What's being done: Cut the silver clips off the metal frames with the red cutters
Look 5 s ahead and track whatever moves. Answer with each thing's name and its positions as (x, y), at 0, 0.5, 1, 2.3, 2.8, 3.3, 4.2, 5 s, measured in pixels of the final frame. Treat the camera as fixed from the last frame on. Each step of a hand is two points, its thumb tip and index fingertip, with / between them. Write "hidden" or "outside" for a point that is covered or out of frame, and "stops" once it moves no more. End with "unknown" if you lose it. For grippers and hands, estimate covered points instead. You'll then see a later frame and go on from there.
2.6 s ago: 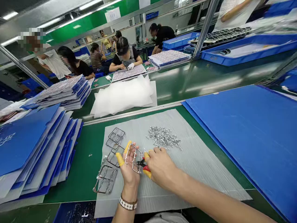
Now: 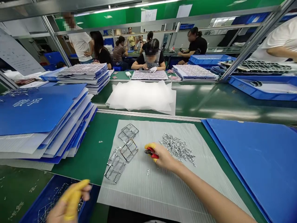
red cutters: (151, 152) (168, 158) (168, 155) (167, 160) (170, 158) (169, 156) (162, 163) (164, 162)
small silver clip: hidden (163, 154) (154, 152) (158, 156) (156, 154) (160, 158) hidden hidden
left hand: (97, 185)/(96, 178) (164, 159)/(161, 152) (155, 153)/(154, 153) (155, 157)/(157, 154) (155, 156)/(154, 154) (161, 159)/(160, 160) (151, 158)/(155, 157) (157, 148)/(158, 148)
right hand: (152, 154)/(146, 150) (167, 158)/(168, 146) (167, 157)/(164, 152) (170, 163)/(168, 161) (173, 161)/(173, 162) (166, 161)/(165, 157) (168, 166)/(162, 162) (170, 165)/(162, 160)

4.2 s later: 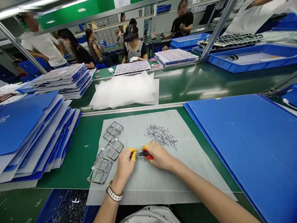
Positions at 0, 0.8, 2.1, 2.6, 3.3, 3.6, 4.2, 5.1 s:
red cutters: (146, 154) (147, 153) (154, 144) (157, 140) (139, 155) (138, 155) (157, 146) (165, 139)
left hand: (134, 152)/(138, 150) (138, 142)/(140, 141) (141, 142)/(142, 140) (145, 140)/(146, 137) (132, 166)/(134, 165) (133, 167)/(136, 169) (139, 149)/(137, 146) (151, 141)/(150, 140)
right hand: (151, 156)/(146, 154) (153, 155)/(145, 151) (149, 145)/(147, 141) (155, 141)/(152, 136) (143, 157)/(141, 154) (145, 157)/(140, 154) (148, 148)/(149, 143) (157, 138)/(158, 133)

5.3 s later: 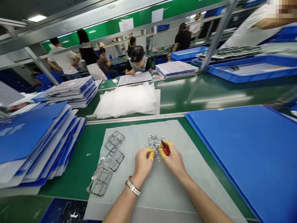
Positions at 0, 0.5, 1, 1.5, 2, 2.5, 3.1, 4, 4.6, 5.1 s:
red cutters: (166, 149) (128, 151) (130, 149) (135, 174) (131, 166) (132, 165) (136, 158) (136, 164) (133, 167) (138, 161)
silver metal frame: (114, 159) (114, 159) (119, 154) (125, 164) (126, 165) (126, 164) (127, 165) (124, 161) (126, 159) (123, 159)
left hand: (152, 153)/(154, 150) (126, 171)/(131, 172) (115, 168)/(125, 161) (112, 153)/(124, 147) (115, 156)/(126, 150) (117, 156)/(128, 150) (116, 155)/(129, 150) (113, 152)/(127, 147) (116, 153)/(127, 147) (110, 152)/(125, 145)
right hand: (161, 149)/(161, 143) (128, 154)/(125, 149) (127, 152)/(125, 150) (136, 174)/(130, 168) (129, 168)/(134, 164) (130, 168)/(134, 162) (134, 161)/(139, 157) (135, 166)/(140, 160) (135, 170)/(138, 165) (138, 164)/(142, 160)

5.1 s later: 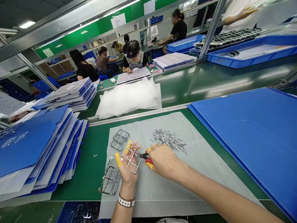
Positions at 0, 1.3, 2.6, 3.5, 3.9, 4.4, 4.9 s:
red cutters: (146, 157) (153, 150) (145, 153) (139, 162) stops
silver metal frame: (131, 157) (144, 162) (136, 160) stops
right hand: (147, 160)/(151, 156) (148, 155)/(149, 154) (143, 155)/(145, 150) (138, 165)/(141, 158) stops

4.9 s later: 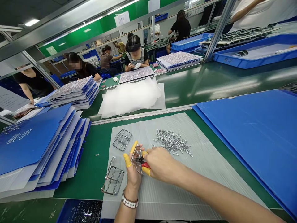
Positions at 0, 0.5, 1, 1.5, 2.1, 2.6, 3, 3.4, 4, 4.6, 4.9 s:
red cutters: (144, 162) (147, 156) (146, 155) (148, 154) (146, 155) (146, 155) (146, 155) (153, 156) (142, 162) (157, 153) (156, 154)
silver metal frame: (138, 159) (138, 160) (138, 161) (138, 161) (139, 161) (140, 161) (140, 162) (132, 164) (117, 175) (137, 173) (138, 175)
left hand: (124, 152)/(137, 144) (123, 151)/(137, 144) (125, 152)/(139, 145) (124, 150)/(138, 144) (125, 150)/(139, 144) (126, 151)/(139, 145) (126, 151)/(140, 145) (114, 158)/(130, 148) (94, 175)/(113, 155) (120, 162)/(136, 153) (121, 163)/(140, 154)
right hand: (143, 165)/(146, 159) (147, 160)/(150, 154) (145, 158)/(149, 153) (147, 157)/(152, 153) (146, 156)/(148, 153) (146, 156)/(149, 153) (147, 158)/(150, 155) (156, 159)/(153, 158) (147, 165)/(144, 163) (148, 154)/(150, 148) (149, 155)/(149, 148)

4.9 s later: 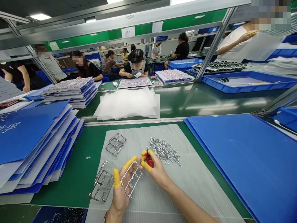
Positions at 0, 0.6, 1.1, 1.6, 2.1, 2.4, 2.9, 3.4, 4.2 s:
red cutters: (148, 160) (149, 164) (150, 163) (149, 163) (150, 163) (151, 160) (139, 158) (143, 163) (137, 165)
silver metal frame: (131, 179) (131, 180) (129, 181) (133, 185) (135, 184) (135, 182) (122, 170) (124, 166) (127, 166)
left hand: (115, 166)/(134, 158) (115, 165)/(133, 159) (112, 165)/(131, 159) (119, 170)/(134, 164) (122, 172)/(136, 162) (124, 170)/(137, 162) (107, 159)/(120, 151) (108, 156)/(122, 149) (114, 158)/(125, 149)
right hand: (142, 160)/(142, 154) (142, 163)/(142, 155) (142, 163)/(141, 155) (145, 160)/(144, 154) (145, 160)/(145, 154) (144, 158)/(145, 152) (144, 160)/(141, 158) (145, 165)/(144, 162) (139, 167)/(141, 163)

